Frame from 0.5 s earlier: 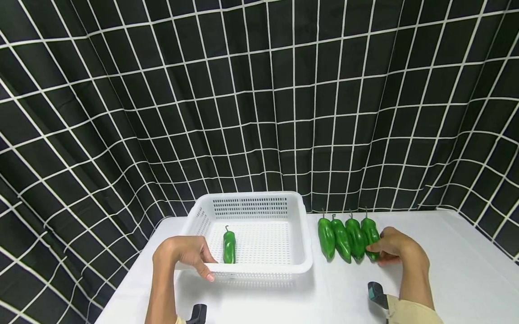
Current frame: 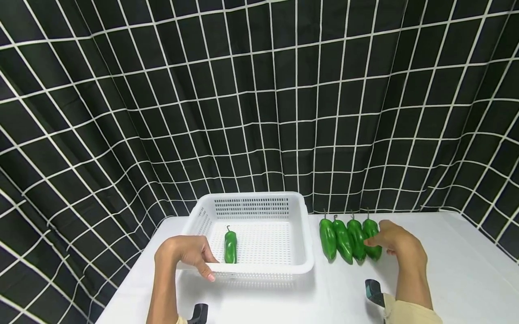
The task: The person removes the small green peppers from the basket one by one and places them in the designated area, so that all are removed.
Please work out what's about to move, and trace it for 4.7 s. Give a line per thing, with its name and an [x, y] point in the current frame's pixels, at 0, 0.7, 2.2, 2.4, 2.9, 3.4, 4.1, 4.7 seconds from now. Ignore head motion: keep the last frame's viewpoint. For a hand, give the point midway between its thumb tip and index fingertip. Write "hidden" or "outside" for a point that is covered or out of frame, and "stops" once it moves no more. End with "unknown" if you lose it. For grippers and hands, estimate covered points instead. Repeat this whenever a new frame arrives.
small green pepper: [230, 247] [230, 247] [261, 240] [268, 242] [266, 240] [265, 234] [265, 224] [308, 200]
right hand: [378, 240] [298, 215] [236, 261] [234, 260] [240, 257] [251, 245] [281, 219] [325, 201]

